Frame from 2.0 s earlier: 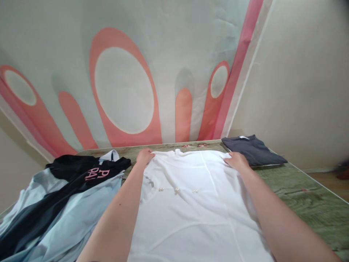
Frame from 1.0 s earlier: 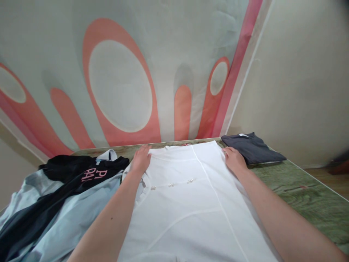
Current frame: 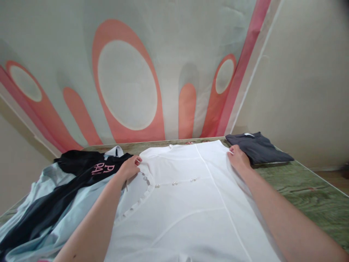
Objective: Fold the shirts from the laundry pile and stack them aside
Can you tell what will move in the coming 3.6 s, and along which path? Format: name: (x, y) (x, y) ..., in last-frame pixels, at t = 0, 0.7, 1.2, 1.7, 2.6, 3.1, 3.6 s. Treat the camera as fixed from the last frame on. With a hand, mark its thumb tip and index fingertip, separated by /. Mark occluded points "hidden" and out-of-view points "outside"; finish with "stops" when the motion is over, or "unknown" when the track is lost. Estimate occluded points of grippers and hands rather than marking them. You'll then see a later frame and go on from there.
left hand: (137, 169)/(141, 162) (133, 167)/(138, 165) (132, 157)/(133, 154) (132, 164)/(137, 166) (132, 166)/(139, 158) (150, 146)/(148, 146) (169, 167)/(169, 158)

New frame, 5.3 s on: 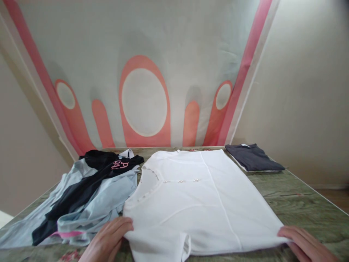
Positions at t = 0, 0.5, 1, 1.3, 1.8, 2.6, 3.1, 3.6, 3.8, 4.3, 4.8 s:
white short-sleeved shirt: (191, 195) (196, 208) (196, 195) (197, 195) (197, 195) (196, 193) (199, 199) (203, 206) (197, 195) stops
left hand: (119, 238)/(133, 230) (123, 213)/(127, 213) (134, 230)/(143, 212) (134, 224)/(143, 212) (147, 194)/(157, 188) (137, 219)/(145, 211) unknown

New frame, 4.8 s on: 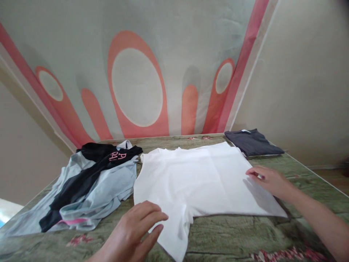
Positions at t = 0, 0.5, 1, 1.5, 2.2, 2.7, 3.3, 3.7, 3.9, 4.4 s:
white short-sleeved shirt: (194, 182) (196, 189) (196, 197) (192, 183) (190, 174) (191, 181) (196, 180) (194, 184) stops
left hand: (157, 233)/(169, 221) (145, 247)/(153, 241) (136, 220)/(141, 219) (158, 151)/(163, 148) (163, 142)/(164, 137) (165, 156)/(163, 149) (184, 182)/(190, 171) (172, 198)/(178, 183) stops
right hand: (250, 177)/(247, 176) (285, 234)/(278, 223) (283, 226)/(280, 226) (226, 147)/(221, 142) (216, 141)/(215, 138) (215, 153)/(213, 148) (207, 177)/(202, 166) (218, 188)/(210, 176) (221, 186)/(212, 175) (248, 170)/(245, 165)

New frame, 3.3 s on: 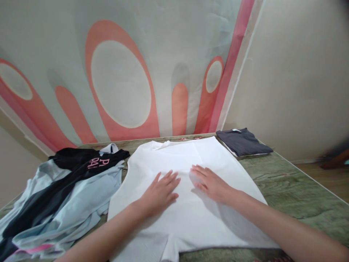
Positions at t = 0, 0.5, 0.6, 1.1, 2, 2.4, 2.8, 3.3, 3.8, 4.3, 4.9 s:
left hand: (174, 191)/(180, 177) (159, 210)/(166, 192) stops
right hand: (198, 183)/(193, 170) (210, 194)/(201, 182) (212, 192)/(204, 180) (239, 172)/(237, 167) (244, 170)/(243, 169) (240, 172)/(239, 172) (241, 171)/(241, 171) (242, 171)/(242, 172) (241, 170)/(243, 172) (240, 171)/(243, 172) (241, 170)/(242, 167)

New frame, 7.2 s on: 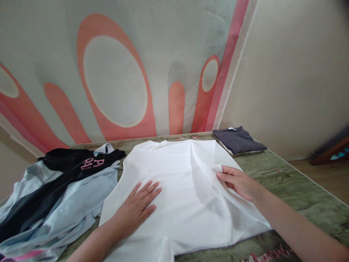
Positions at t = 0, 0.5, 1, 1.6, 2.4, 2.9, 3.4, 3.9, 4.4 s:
left hand: (153, 208)/(161, 191) (186, 160)/(194, 159) (183, 170)/(182, 175) (179, 166)/(175, 169) (174, 176)/(176, 175) (156, 160)/(156, 154) stops
right hand: (218, 176)/(212, 175) (188, 174)/(183, 179) (189, 175)/(185, 177) (189, 178)/(181, 174) (212, 162)/(207, 160) (212, 145)/(210, 143) (205, 128)/(206, 127) (230, 184)/(226, 177) (247, 190)/(244, 189)

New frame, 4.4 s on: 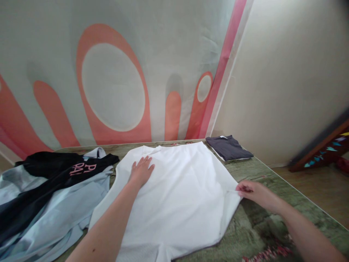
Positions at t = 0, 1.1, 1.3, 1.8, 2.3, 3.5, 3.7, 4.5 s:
left hand: (152, 166)/(151, 159) (152, 165)/(152, 158) (153, 165)/(151, 158) (152, 165)/(152, 158) (131, 158)/(131, 154) (124, 154)/(125, 151) (131, 151)/(131, 152) (132, 150)/(132, 146)
right hand: (240, 196)/(237, 195) (265, 217)/(263, 218) (262, 219)/(256, 214) (220, 165)/(219, 164) (223, 163)/(220, 162) (218, 155)/(215, 154) (208, 146)/(207, 147) (198, 143)/(198, 140)

